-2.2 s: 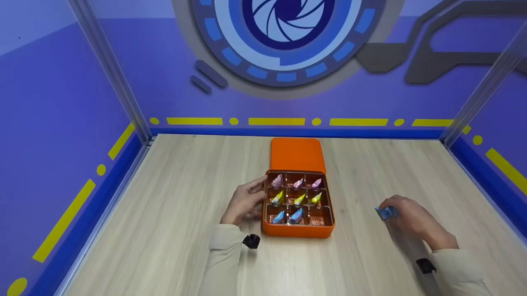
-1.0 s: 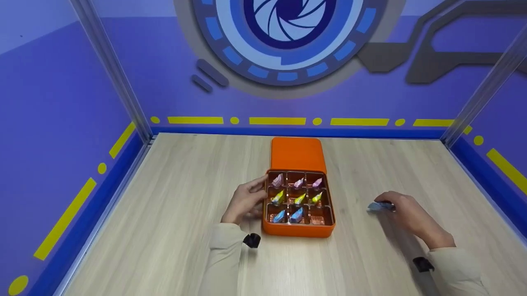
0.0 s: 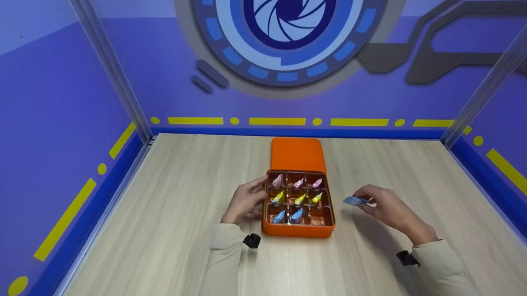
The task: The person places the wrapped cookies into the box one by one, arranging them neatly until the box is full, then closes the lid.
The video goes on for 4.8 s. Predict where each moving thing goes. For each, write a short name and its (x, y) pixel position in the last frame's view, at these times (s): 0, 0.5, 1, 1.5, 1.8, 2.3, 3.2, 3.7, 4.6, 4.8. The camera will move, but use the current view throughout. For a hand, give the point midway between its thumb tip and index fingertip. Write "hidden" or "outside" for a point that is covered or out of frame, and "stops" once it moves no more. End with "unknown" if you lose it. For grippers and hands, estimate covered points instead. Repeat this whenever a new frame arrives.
blue wrapped cookie: (356, 201) (346, 202) (336, 205) (327, 209) (324, 211) (323, 213) (322, 217) stops
left hand: (270, 187) (270, 187) (270, 187) (270, 188) (270, 188) (270, 188) (270, 188) (271, 186) (279, 153) (277, 148)
right hand: (357, 206) (348, 207) (341, 210) (331, 214) (327, 215) (325, 217) (324, 220) (325, 212) (326, 149) (324, 147)

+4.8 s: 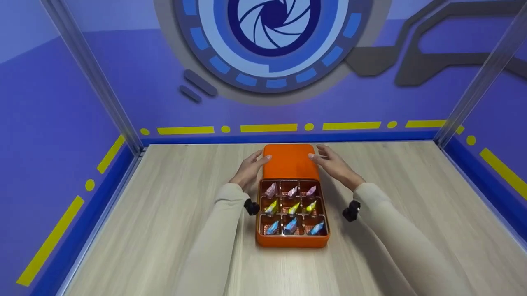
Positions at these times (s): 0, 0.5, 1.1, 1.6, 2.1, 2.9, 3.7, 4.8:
orange square box lid: (290, 162) (290, 162) (291, 161) (289, 152) (291, 159) (292, 195) (292, 203) (293, 206)
left hand: (269, 156) (270, 157) (272, 159) (266, 157) (266, 158) (266, 194) (266, 203) (274, 196)
right hand: (315, 153) (313, 160) (317, 162) (315, 157) (320, 164) (323, 197) (323, 204) (316, 194)

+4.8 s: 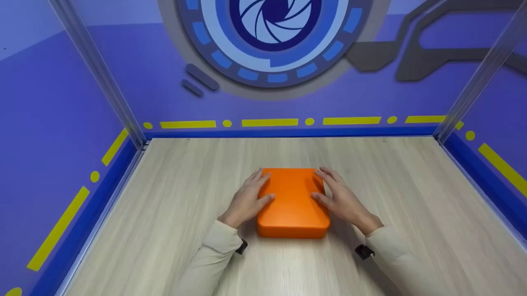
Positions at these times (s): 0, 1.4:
left hand: (274, 188) (281, 210)
right hand: (316, 186) (310, 211)

